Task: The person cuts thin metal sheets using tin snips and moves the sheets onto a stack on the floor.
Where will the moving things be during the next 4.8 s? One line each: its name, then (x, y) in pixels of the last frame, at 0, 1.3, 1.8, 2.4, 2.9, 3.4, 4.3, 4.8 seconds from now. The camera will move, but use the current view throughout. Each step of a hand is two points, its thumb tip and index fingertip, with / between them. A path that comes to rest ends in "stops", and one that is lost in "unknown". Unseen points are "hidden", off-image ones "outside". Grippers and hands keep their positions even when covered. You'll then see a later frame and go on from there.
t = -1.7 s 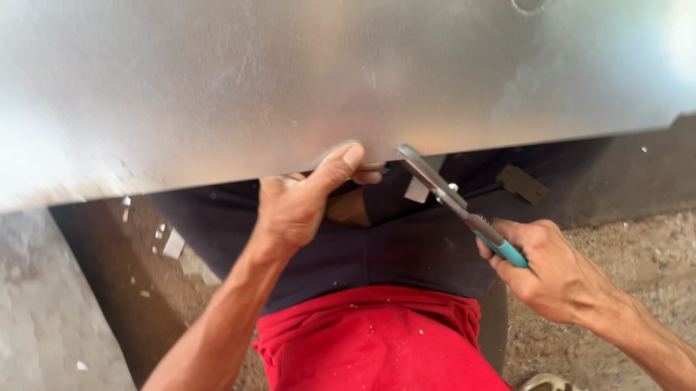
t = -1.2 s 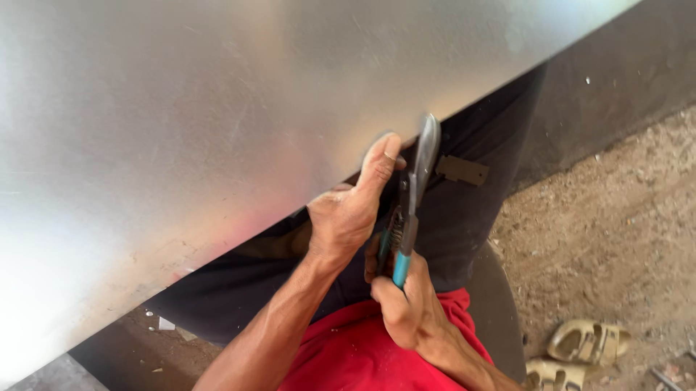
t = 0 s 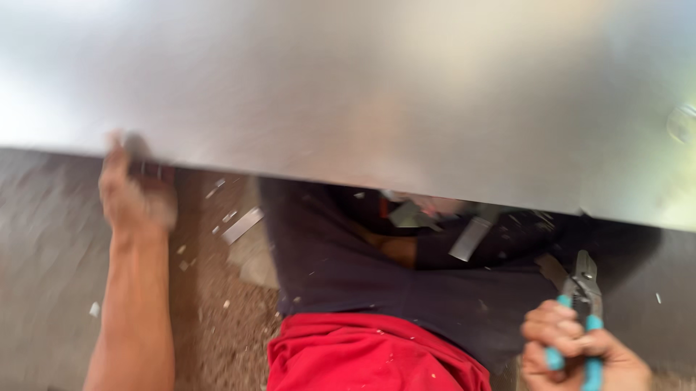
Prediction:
tin snips with teal handles: (582, 310) (404, 213) (433, 212) (402, 229) (444, 203) (468, 341) (445, 333) (445, 333)
notched thin metal sheet: (348, 92) (235, 115) (244, 123) (266, 126) (247, 113) (235, 107) (209, 144) (242, 163)
left hand: (101, 104)/(132, 101) (293, 167)/(313, 164) (301, 181)/(316, 175) (375, 189)/(381, 172) (355, 143)/(368, 140) (383, 159)/(391, 148) (68, 250)/(76, 226) (115, 331)/(117, 320)
right hand: (594, 346)/(574, 319) (435, 276)/(414, 244) (465, 252)/(458, 244) (373, 299)/(369, 294) (477, 247)/(481, 242) outside (388, 137)/(394, 158) (393, 200)/(401, 202)

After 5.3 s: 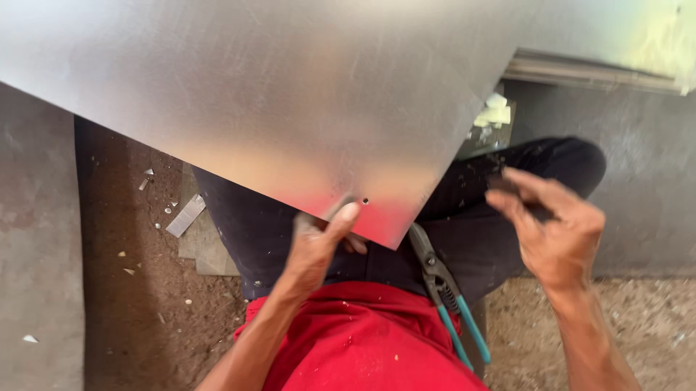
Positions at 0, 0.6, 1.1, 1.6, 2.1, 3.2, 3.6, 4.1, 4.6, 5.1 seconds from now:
tin snips with teal handles: (444, 288) (444, 288) (444, 288) (444, 288) (444, 288) (433, 287) (499, 343) (488, 263) (477, 289) (404, 262)
notched thin metal sheet: (283, 92) (285, 70) (283, 60) (262, 67) (341, 53) (401, 74) (417, 90) (439, 106) (419, 110) (228, 105)
small dark metal marking gauge: (503, 186) (475, 130) (486, 122) (458, 138) hidden (506, 231) stops
left hand: (355, 208)/(359, 214) (384, 204)/(386, 210) (379, 199)/(380, 212) (371, 205)/(372, 217) (423, 182)/(419, 190) (418, 171)/(417, 174) (503, 191)/(498, 196) (520, 201)/(519, 205) (523, 205)/(520, 206) (211, 213)/(208, 202)
right hand: (492, 196)/(505, 177) (488, 167)/(476, 158) (492, 133)/(496, 112) (484, 162)/(474, 154) (510, 284)/(526, 269) (465, 369)/(477, 327) (482, 344)/(486, 327) (494, 323)/(473, 287) (468, 340)/(454, 325) (429, 319)/(396, 278)

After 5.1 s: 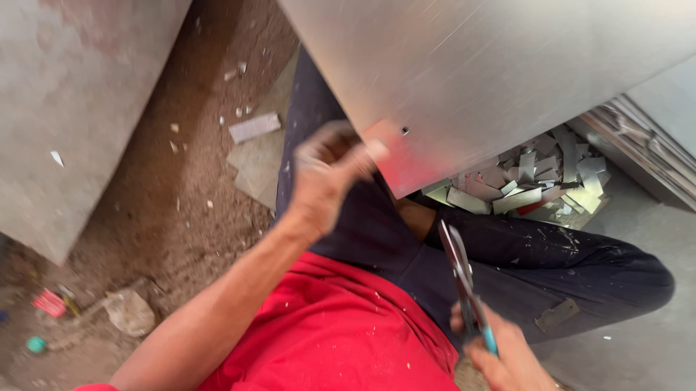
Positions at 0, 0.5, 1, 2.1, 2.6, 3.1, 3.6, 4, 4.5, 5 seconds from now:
tin snips with teal handles: (465, 288) (426, 225) (434, 214) (509, 270) (444, 190) (454, 175) (520, 256) (543, 298) (538, 298) (534, 275)
notched thin metal sheet: (468, 65) (417, 52) (436, 41) (422, 31) (383, 15) (371, 29) (473, 39) (577, 115) (571, 126) (518, 87)
left hand: (377, 151)/(373, 138) (360, 165)/(362, 170) (378, 170)/(373, 182) (420, 166)/(406, 167) (326, 146)/(337, 121) (319, 155)/(329, 128) (480, 171)/(477, 164) (613, 246)/(613, 246) (604, 254)/(601, 250) (543, 228)/(542, 228)
right hand: (479, 351)/(458, 298) (438, 286)/(420, 250) (438, 259)/(439, 253) (500, 312)/(487, 302) (484, 253)/(452, 221) (499, 214)/(491, 205) (500, 318)/(485, 288) (517, 339)/(509, 290) (513, 323)/(505, 307) (505, 296)/(508, 291)

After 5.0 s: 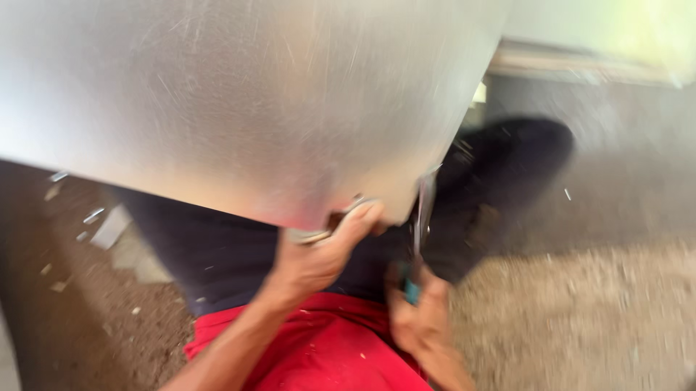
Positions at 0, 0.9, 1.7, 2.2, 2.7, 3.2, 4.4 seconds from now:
tin snips with teal handles: (420, 237) (334, 184) (318, 180) (278, 194) (308, 178) (284, 232) (300, 237)
notched thin metal sheet: (261, 98) (100, 112) (91, 120) (100, 124) (84, 125) (90, 121) (62, 95)
left hand: (370, 213)/(371, 212) (181, 216)/(187, 192) (155, 203)/(168, 189) (167, 201)/(167, 193) (135, 213)/(145, 202) (145, 206)/(149, 197) (150, 214)/(146, 198)
right hand: (397, 276)/(401, 267) (367, 235)/(348, 214) (350, 251)/(336, 224) (294, 252)/(295, 247) (340, 214)/(332, 194) (301, 290)/(284, 265) (330, 276)/(327, 267)

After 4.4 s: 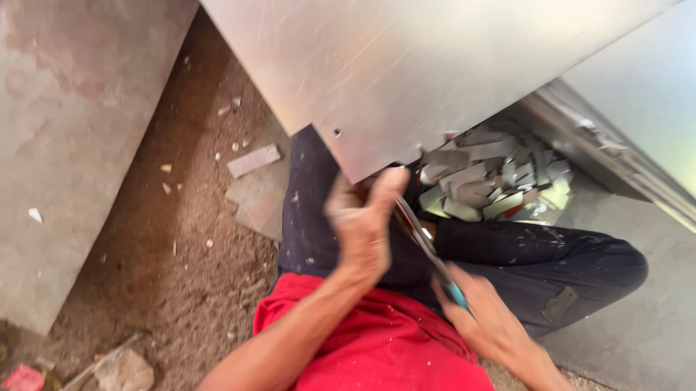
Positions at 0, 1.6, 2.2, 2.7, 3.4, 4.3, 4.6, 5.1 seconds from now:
notched thin metal sheet: (408, 60) outside outside outside outside outside outside outside
left hand: (397, 174)/(383, 159) (341, 104)/(340, 122) outside outside outside outside outside outside

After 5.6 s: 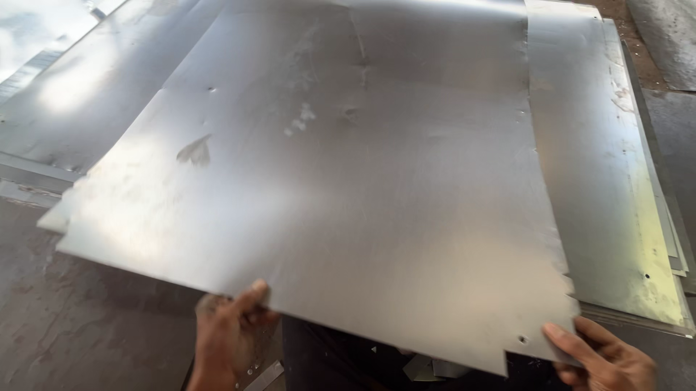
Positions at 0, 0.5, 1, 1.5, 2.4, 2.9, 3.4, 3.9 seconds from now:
notched thin metal sheet: (343, 168) (331, 98) (327, 52) (344, 16) hidden hidden hidden hidden
large uncut metal sheet: (587, 163) (587, 163) (587, 163) (587, 163) (587, 163) (558, 223) (426, 145) (452, 140)
left hand: (256, 284)/(259, 288) (244, 184)/(239, 190) (295, 116)/(297, 121) (350, 33)/(343, 57) (376, 234)/(374, 199) (418, 309)/(412, 263) (410, 236)/(434, 220) (385, 232)/(400, 216)
right hand: (562, 356)/(555, 337) (501, 198)/(506, 198) (533, 108)/(538, 112) (501, 245)/(513, 221) (529, 314)/(550, 293) (687, 348)/(692, 350) outside (687, 293)/(683, 303)

